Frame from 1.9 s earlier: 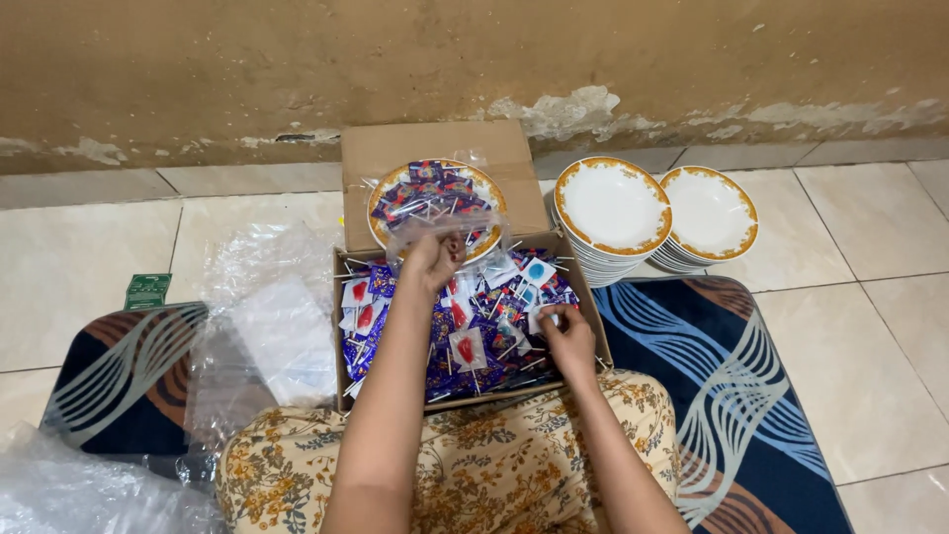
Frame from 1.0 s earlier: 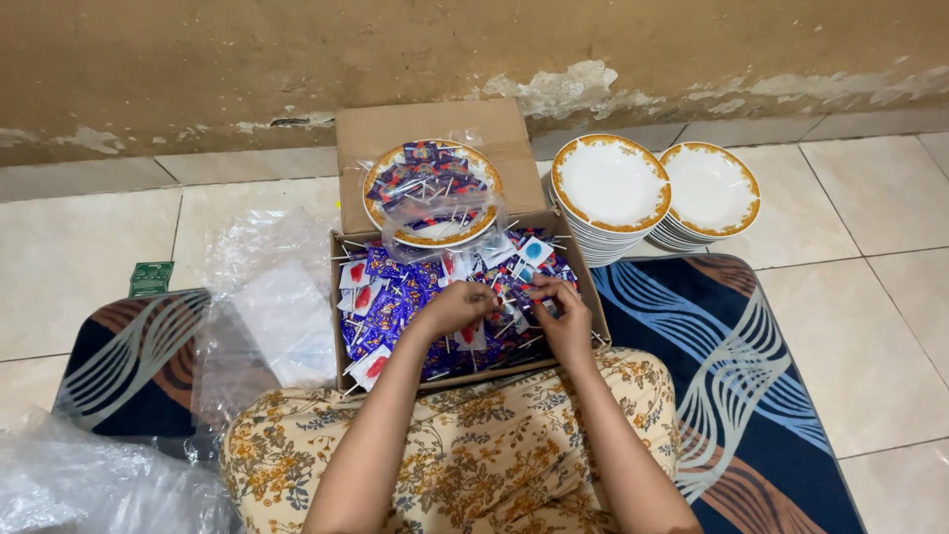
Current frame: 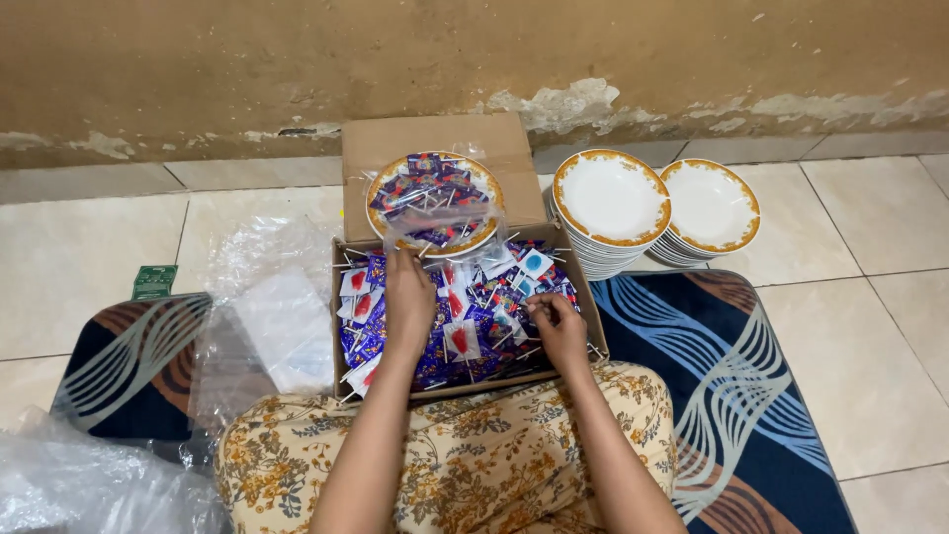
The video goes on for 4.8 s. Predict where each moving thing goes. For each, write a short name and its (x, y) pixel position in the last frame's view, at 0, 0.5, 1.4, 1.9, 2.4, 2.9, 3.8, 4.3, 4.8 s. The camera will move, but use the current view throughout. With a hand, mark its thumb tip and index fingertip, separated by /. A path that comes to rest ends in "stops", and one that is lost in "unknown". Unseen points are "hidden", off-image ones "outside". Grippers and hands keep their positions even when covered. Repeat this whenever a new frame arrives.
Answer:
purple-wrapped lollipop: (408, 248) (415, 228) hidden hidden hidden hidden hidden hidden hidden
purple-wrapped lollipop: hidden hidden hidden hidden hidden hidden (469, 265) (450, 253) (425, 232)
left hand: (415, 266)/(420, 253) (415, 260)/(411, 225) (467, 259)/(438, 239) (464, 283)/(467, 268) (514, 302)/(487, 263) (500, 293)/(502, 280) (461, 284)/(449, 268) (454, 259)/(432, 232) (447, 265)/(438, 232)

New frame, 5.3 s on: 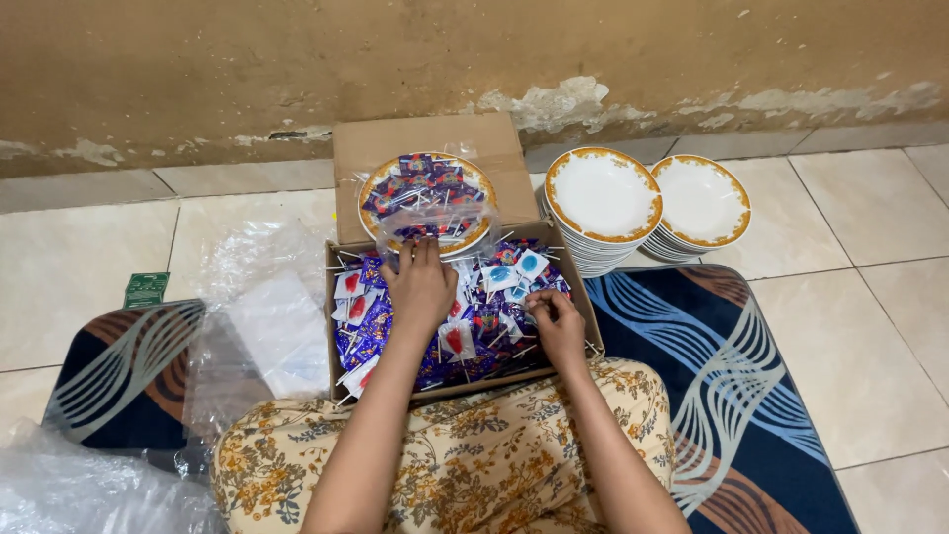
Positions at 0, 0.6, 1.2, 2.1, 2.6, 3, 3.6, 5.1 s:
purple-wrapped lollipop: hidden hidden (461, 288) (424, 235) hidden hidden hidden hidden
purple-wrapped lollipop: (500, 277) (500, 277) (500, 277) (500, 277) (500, 277) (500, 276) (502, 274) (424, 241)
left hand: (443, 268)/(435, 243) (469, 300)/(475, 292) (470, 296)/(465, 291) (454, 263)/(437, 230) (467, 280)/(459, 237) (493, 292)/(508, 279) (517, 297)/(513, 289) (459, 270)/(438, 243)

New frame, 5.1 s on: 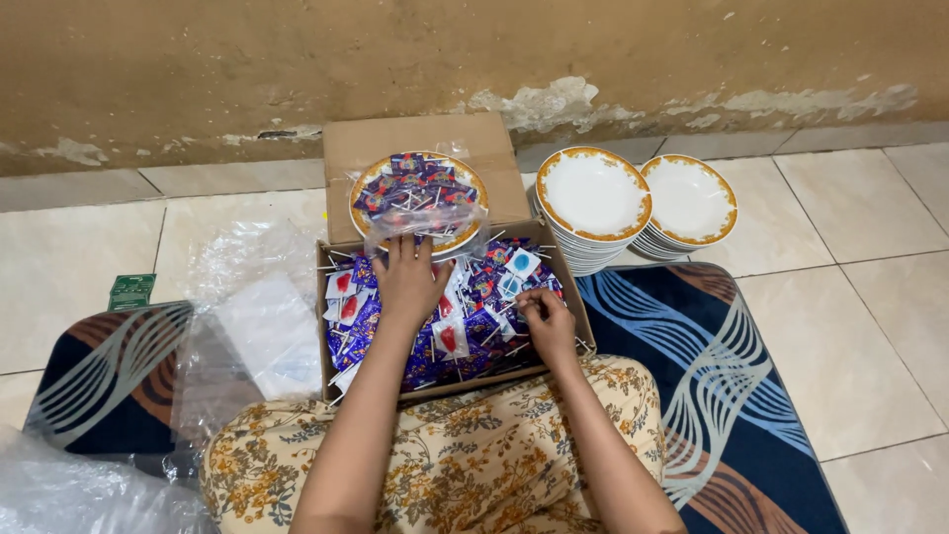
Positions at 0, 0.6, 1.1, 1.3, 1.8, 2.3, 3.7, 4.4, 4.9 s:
purple-wrapped lollipop: hidden hidden (500, 281) (447, 311) (428, 292) (428, 233) hidden hidden hidden
purple-wrapped lollipop: hidden hidden hidden hidden hidden hidden (509, 286) (486, 274) (457, 271)
left hand: (451, 266)/(429, 240) (423, 323)/(424, 305) (417, 319)/(423, 310) (436, 324)/(431, 312) (417, 311)/(415, 313) (389, 309)/(396, 300) (398, 312)/(405, 306) (423, 295)/(427, 289) (432, 294)/(437, 295)
right hand: (521, 304)/(517, 300) (492, 296)/(507, 254) (494, 289)/(501, 286) (457, 324)/(465, 325) (463, 297)/(457, 293) (442, 243)/(430, 238) (510, 290)/(509, 287) (496, 282)/(499, 279) (473, 286)/(474, 284)

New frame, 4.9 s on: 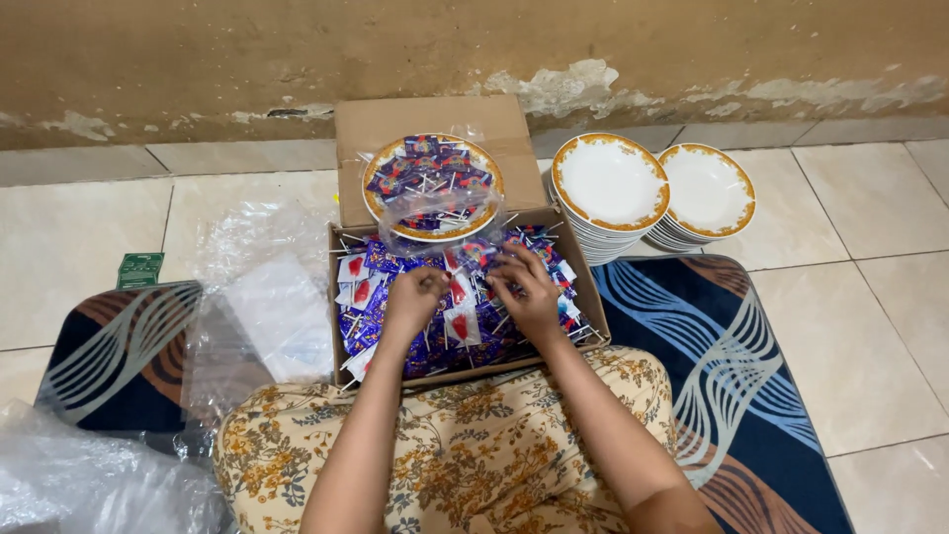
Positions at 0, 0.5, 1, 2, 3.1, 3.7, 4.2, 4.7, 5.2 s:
purple-wrapped lollipop: (474, 258) (424, 215) hidden hidden hidden hidden hidden hidden hidden
purple-wrapped lollipop: hidden hidden hidden hidden hidden (490, 252) (437, 222) hidden hidden
left hand: (446, 280)/(451, 281) (433, 233)/(433, 227) (459, 237)/(460, 210) (450, 285)/(450, 263) (441, 298)/(441, 282) (409, 286)/(406, 267) (417, 282)/(399, 250) stops
right hand: (489, 273)/(491, 271) (499, 274)/(501, 270) (523, 265)/(525, 262) (514, 284)/(525, 263) (530, 279)/(532, 277) (506, 268)/(511, 264) (435, 231)/(433, 227) (472, 252)/(460, 244) (517, 292)/(527, 265)

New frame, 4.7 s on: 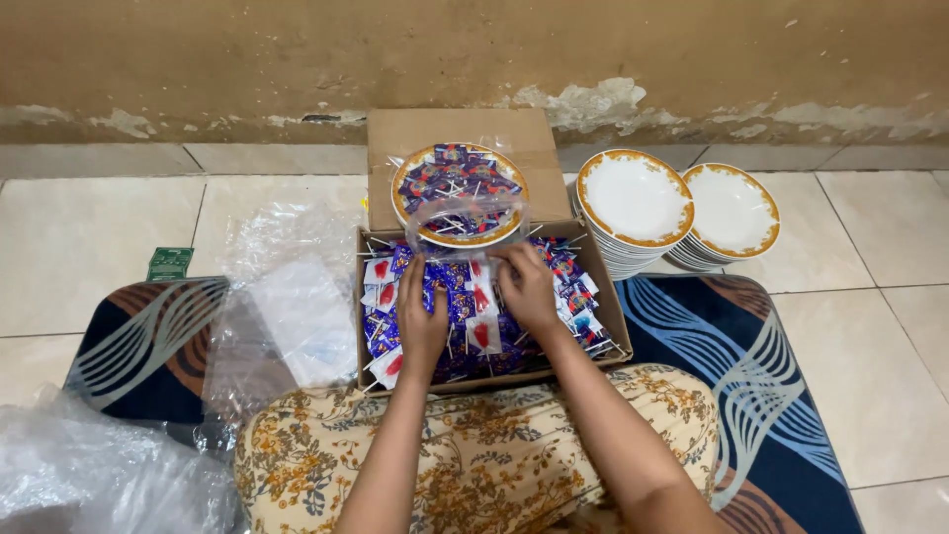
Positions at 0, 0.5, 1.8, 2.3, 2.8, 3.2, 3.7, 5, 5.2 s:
purple-wrapped lollipop: hidden hidden (585, 272) (521, 281) (463, 268) (464, 225) hidden hidden hidden
left hand: (439, 289)/(423, 255) (439, 292)/(426, 260) (434, 287)/(429, 263) (499, 296)/(507, 296) (473, 274)/(477, 274) (474, 230)/(476, 232) (487, 249)/(489, 223) (497, 275)/(490, 274) (495, 278)/(496, 269)
right hand: (499, 262)/(488, 254) (540, 305)/(550, 278) (604, 272)/(599, 259) (542, 281)/(533, 272) (552, 279)/(547, 273) (543, 294)/(538, 288) (564, 282)/(557, 277) (568, 283)/(556, 284) (563, 290)/(547, 287)

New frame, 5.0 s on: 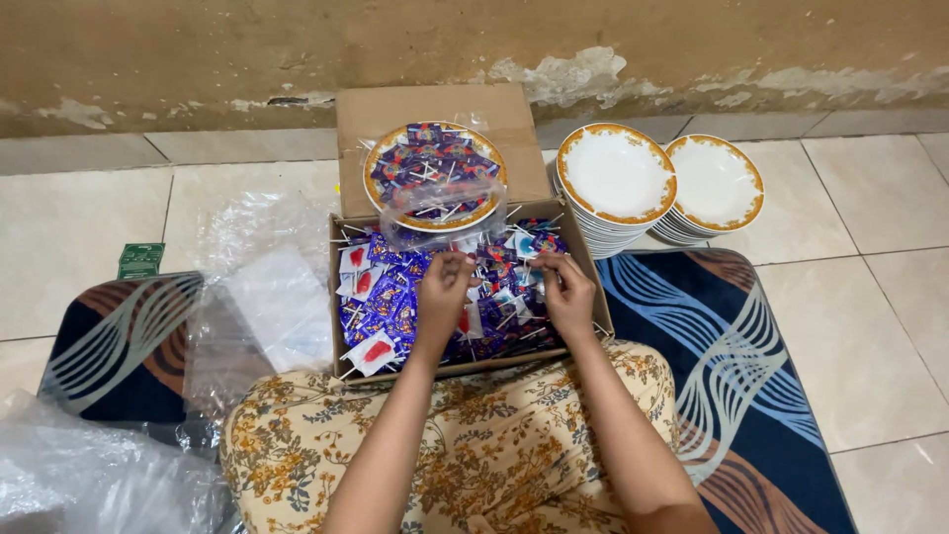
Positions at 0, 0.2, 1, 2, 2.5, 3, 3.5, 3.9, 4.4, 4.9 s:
purple-wrapped lollipop: (491, 263) (488, 259) (423, 217) hidden hidden hidden hidden hidden hidden hidden
left hand: (472, 260)/(466, 259) (470, 262)/(472, 253) (442, 235)/(431, 221) (453, 243)/(455, 226) (376, 216)/(378, 201) (388, 230)/(383, 212) (408, 236)/(397, 224) (387, 230)/(378, 229) (394, 230)/(383, 228) (392, 255)/(383, 253)
right hand: (544, 265)/(533, 267) (540, 273)/(523, 270) (528, 269)/(521, 263) (521, 274)/(516, 270) (530, 217)/(523, 202) (505, 200)/(499, 195) (482, 222)/(492, 210) (504, 217)/(505, 208) (518, 209)/(521, 201) (521, 229)/(529, 224)

